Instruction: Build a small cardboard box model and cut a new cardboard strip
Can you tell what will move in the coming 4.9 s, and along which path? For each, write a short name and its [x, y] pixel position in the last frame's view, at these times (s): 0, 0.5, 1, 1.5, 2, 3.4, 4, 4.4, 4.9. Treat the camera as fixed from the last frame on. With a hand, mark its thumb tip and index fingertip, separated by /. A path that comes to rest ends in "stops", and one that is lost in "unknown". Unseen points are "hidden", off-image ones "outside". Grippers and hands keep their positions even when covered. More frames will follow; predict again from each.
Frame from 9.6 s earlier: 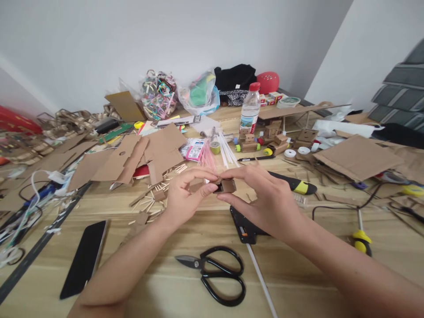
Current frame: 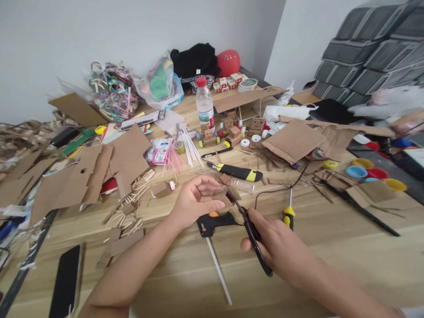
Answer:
small cardboard box: [229, 196] [233, 196] [229, 199] [224, 201] [222, 201] [223, 204] [218, 203] [214, 196] [185, 195]
black scissors: [250, 230] [257, 231] [256, 233] [252, 228] [250, 228] [250, 229] [247, 225] [261, 208] [256, 207]
left hand: [229, 206]/[216, 187] [238, 206]/[223, 187] [234, 208]/[223, 186] [227, 210]/[220, 186] [226, 211]/[218, 186] [227, 215]/[218, 189] [222, 214]/[215, 189] [211, 204]/[210, 184] [177, 197]/[185, 186]
right hand: [238, 230]/[246, 233] [242, 226]/[252, 234] [248, 233]/[248, 235] [247, 232]/[248, 232] [245, 228]/[252, 235] [239, 229]/[245, 229] [240, 225]/[249, 235] [257, 209]/[265, 219] [261, 204]/[266, 211]

